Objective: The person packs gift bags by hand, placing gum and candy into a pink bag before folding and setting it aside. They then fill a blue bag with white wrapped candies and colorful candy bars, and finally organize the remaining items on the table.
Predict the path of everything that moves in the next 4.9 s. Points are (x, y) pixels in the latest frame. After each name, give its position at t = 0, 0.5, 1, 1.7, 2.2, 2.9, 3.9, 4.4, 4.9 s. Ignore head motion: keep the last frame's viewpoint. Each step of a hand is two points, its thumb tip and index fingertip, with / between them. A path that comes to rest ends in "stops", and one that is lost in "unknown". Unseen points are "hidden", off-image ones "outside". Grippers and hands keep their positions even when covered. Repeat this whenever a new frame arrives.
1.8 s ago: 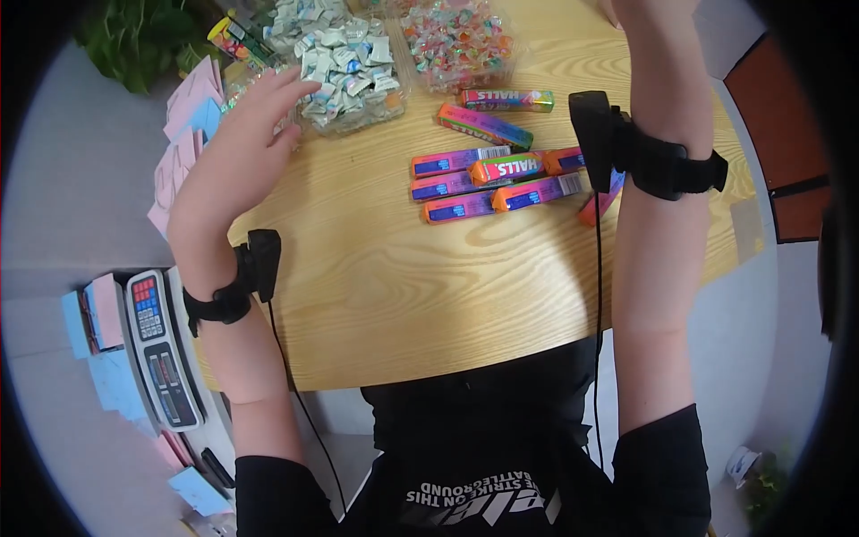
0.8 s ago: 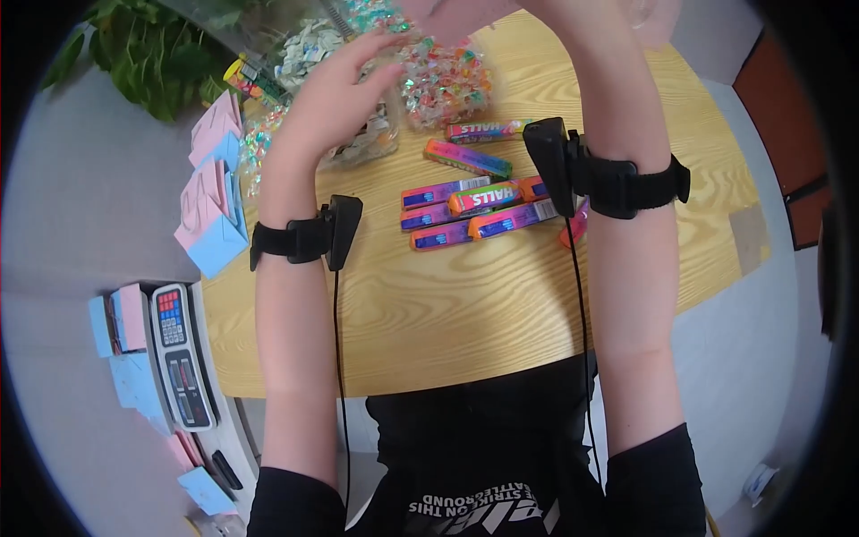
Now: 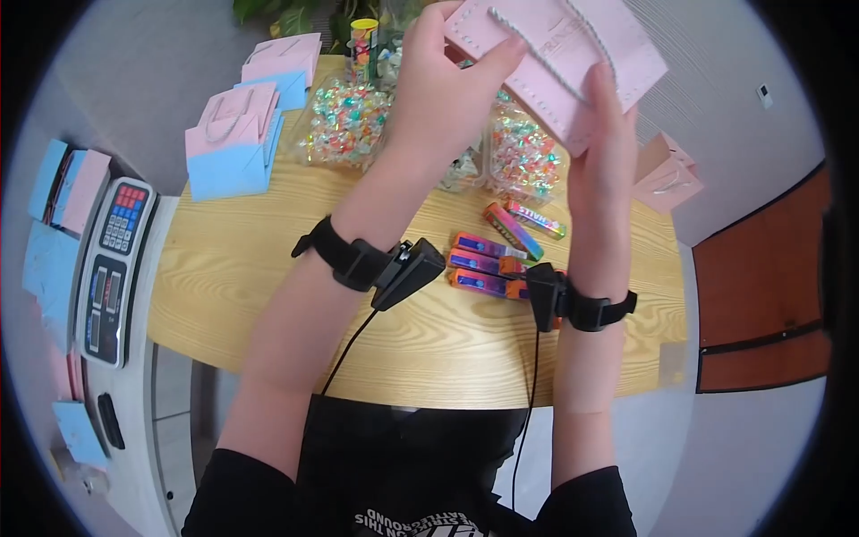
pink paper gift bag: (561, 60) (565, 84) (588, 93) (482, 40) (180, 231) (192, 249) stops
pink paper gift bag: (664, 172) (664, 172) (664, 172) (664, 172) (664, 172) (664, 172) (673, 204) (545, 281) (400, 176)
left hand: (520, 43)/(492, 17) (499, 54)/(489, 20) (356, 102)/(344, 101) (456, 10)/(458, 8) (146, 219)/(156, 210) (152, 236)/(146, 213) (518, 244)/(538, 207) (622, 228)/(662, 180) (525, 48)/(455, 52)
right hand: (603, 68)/(606, 58) (614, 75)/(600, 58) (646, 82)/(642, 68) (492, 110)/(523, 39) (625, 93)/(624, 70) (646, 126)/(650, 116) (703, 204)/(691, 193) (639, 207)/(615, 189) (551, 122)/(579, 71)

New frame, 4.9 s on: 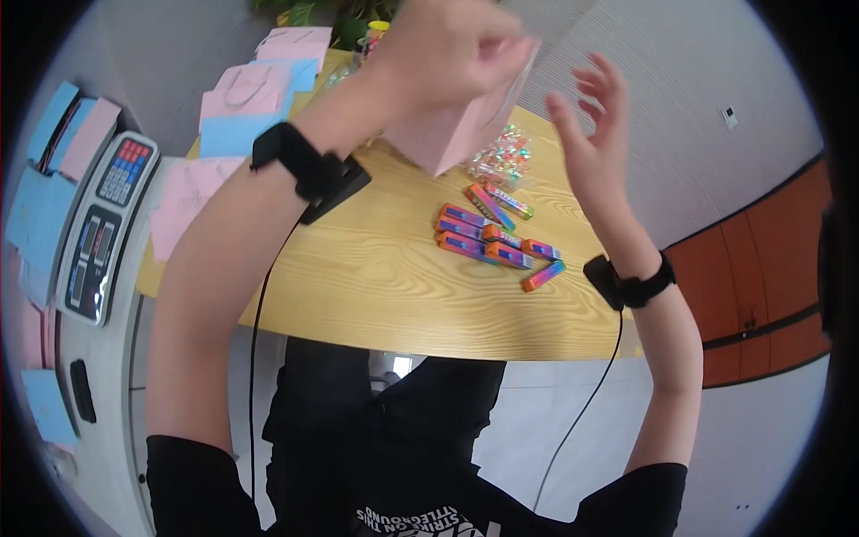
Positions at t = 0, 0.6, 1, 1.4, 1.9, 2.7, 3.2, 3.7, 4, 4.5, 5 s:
pink paper gift bag: (456, 114) (455, 127) (371, 194) (336, 206) (353, 210) (502, 177) (580, 58) (565, 72) (570, 80) (571, 75) (536, 65)
bunch of green gum packs: hidden hidden hidden hidden hidden (387, 187) (324, 177) stops
left hand: (530, 56)/(487, 53) (403, 132)/(396, 120) (359, 250)/(352, 192) (340, 253)/(340, 194) (325, 248)/(335, 195) (369, 238)/(364, 162) (539, 66)/(508, 31) (522, 54)/(505, 29) (544, 55)/outside (551, 91)/(526, 60) (524, 52)/(491, 21)
right hand: (536, 106)/(558, 75) (533, 117)/(495, 107) (418, 175)/(436, 124) (378, 186)/(403, 113) (387, 183)/(413, 105) (523, 114)/(536, 59) (609, 66)/(591, 48) (595, 65)/(563, 47) (602, 67)/(567, 42) (603, 79)/(571, 43) (585, 71)/(562, 54)

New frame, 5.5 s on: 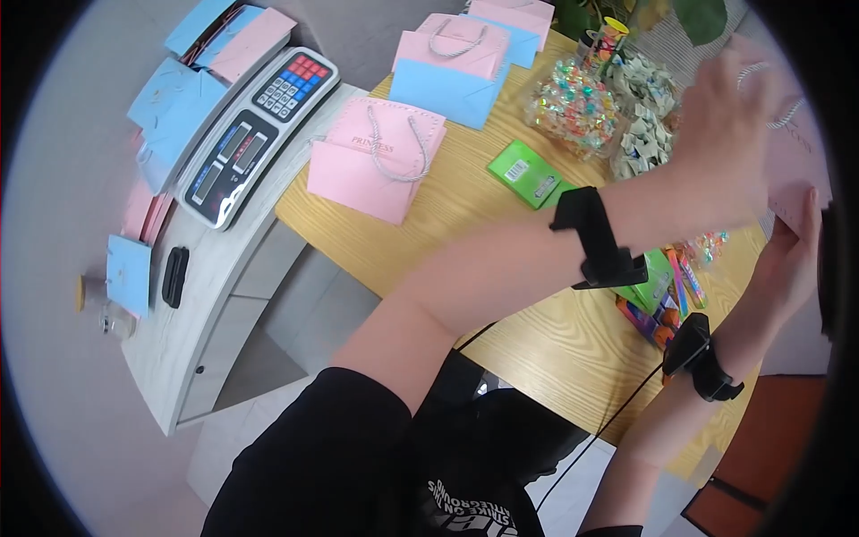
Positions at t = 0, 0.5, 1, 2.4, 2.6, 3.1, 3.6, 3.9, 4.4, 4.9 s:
pink paper gift bag: (376, 157) (376, 157) (396, 158) (389, 197) stops
pink paper gift bag: (785, 134) hidden (739, 130) (391, 145) (394, 147) (436, 142) (468, 141) (595, 194) stops
bunch of green gum packs: (533, 176) (533, 176) (533, 176) (533, 176) (533, 176) (533, 176) (533, 176) (533, 176) (533, 176) (546, 191)
left hand: (755, 166)/(764, 108) (776, 130)/(763, 97) (382, 190)/(379, 130) (346, 197)/(372, 164) (342, 198)/(369, 164) (352, 204)/(382, 169) (366, 194)/(380, 171) (505, 233)/(570, 194) (632, 303)/(675, 265) (519, 201)/(577, 174)

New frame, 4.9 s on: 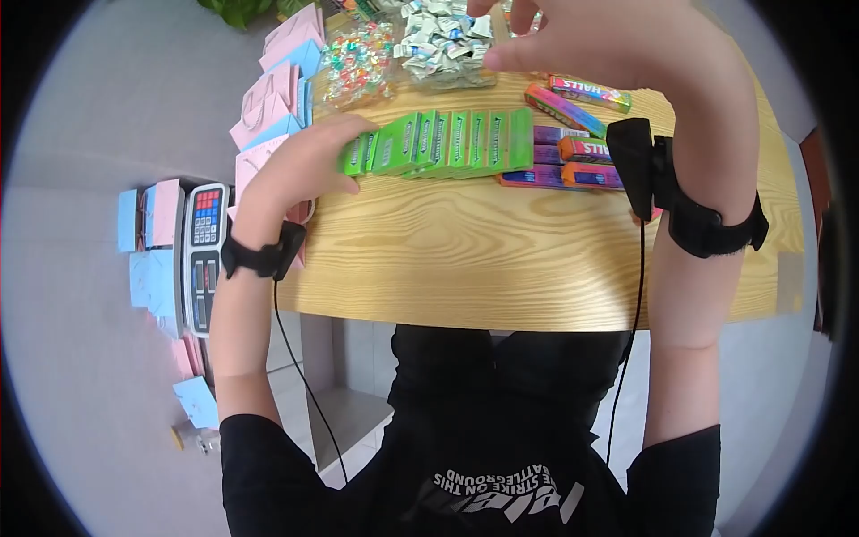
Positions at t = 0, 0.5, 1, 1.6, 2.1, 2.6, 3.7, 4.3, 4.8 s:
bunch of green gum packs: (383, 148) (380, 140) (403, 141) (446, 143) (400, 123) (381, 127) (371, 158) (367, 156) (313, 163)
overlapping green Doublemint gum packs: (472, 141) (472, 141) (472, 141) (472, 141) (472, 141) (472, 141) (472, 141) (472, 141) (413, 132)
left hand: (348, 181)/(372, 120) (345, 170)/(360, 101) (396, 180)/(417, 97) (448, 175)/(482, 100) (431, 162)/(426, 83) (417, 153)/(394, 70) (374, 183)/(395, 135) (373, 180)/(395, 138) (489, 176)/(527, 114)
right hand: (507, 62)/(509, 11) (528, 55)/(527, 3) (515, 51)/(527, 9) (506, 64)/(513, 11) (506, 96)/(497, 41) (490, 85)/(486, 33) (495, 75)/(500, 26) (494, 71)/(490, 27) (508, 59)/(515, 23)

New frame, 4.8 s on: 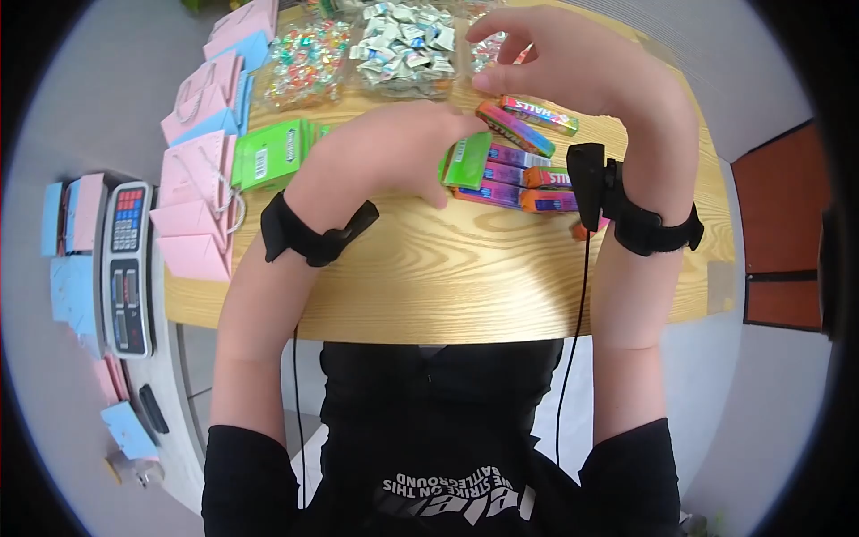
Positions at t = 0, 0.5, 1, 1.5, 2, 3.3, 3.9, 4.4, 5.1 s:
stack of green gum packs: hidden hidden hidden hidden hidden (431, 94) (391, 58) (372, 28) (383, 62)
overlapping green Doublemint gum packs: (361, 138) (322, 129) (358, 147) stops
green Doublemint gum pack: (466, 160) (427, 148) (400, 152) (360, 158) stops
three purple Halls candy sticks: (503, 175) (503, 175) (511, 177) (532, 192) hidden (504, 194) stops
colorful Halls candy stick: (549, 201) (549, 201) (549, 201) (583, 209) stops
colorful Halls candy stick: (585, 228) (585, 228) (597, 212) (617, 195) stops
colorful Halls candy stick: hidden (581, 172) (601, 181) (620, 183) (607, 181) stops
left hand: (435, 188)/(479, 129) (409, 173)/(442, 116) (486, 201)/(514, 155) (494, 218)/(524, 172) (285, 118)/(300, 53) (407, 168)/(417, 98) (407, 81)/(446, 72) outside/(432, 14) (381, 12)/(433, 57)
right hand: (489, 76)/(494, 42) (505, 74)/(510, 47) (620, 212)/(613, 167) (631, 203)/(628, 164) (401, 177)/(380, 120) (396, 141)/(424, 51) (397, 119)/outside outside (372, 127)/(362, 1)

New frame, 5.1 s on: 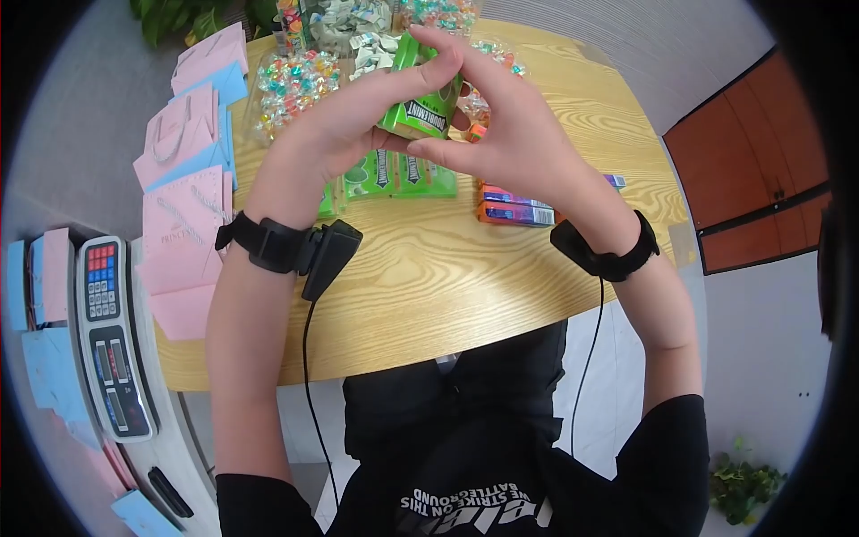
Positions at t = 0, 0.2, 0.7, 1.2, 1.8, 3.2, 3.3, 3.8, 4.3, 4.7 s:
stack of green gum packs: (424, 91) (431, 120) (420, 165) (542, 29) (541, 72) (523, 69) stops
overlapping green Doublemint gum packs: (385, 175) (385, 175) (385, 175) (385, 175) (385, 175) (410, 168) (412, 169) (398, 165) (401, 175) (403, 176)
green Doublemint gum pack: (443, 180) (443, 180) (443, 180) (443, 180) (443, 180) (417, 166) (426, 173) (425, 155) (425, 164) (427, 163)
left hand: (453, 47)/(465, 88) (450, 48)/(467, 96) (463, 104)/(457, 146) (446, 85)/(411, 80) (333, 151)/(328, 83) (385, 178)/(400, 141) (385, 192)/(406, 138) (370, 184)/(384, 139) (368, 183)/(376, 163) (368, 182)/(375, 165)
right hand: (421, 152)/(418, 32) (415, 143)/(423, 26) (444, 186)/(404, 106) (526, 56)/(550, 19) (523, 77)/(553, 81) (455, 175)/(459, 148) (440, 191)/(440, 159) (471, 148)/(458, 138) (459, 175)/(439, 136) (460, 184)/(442, 146)

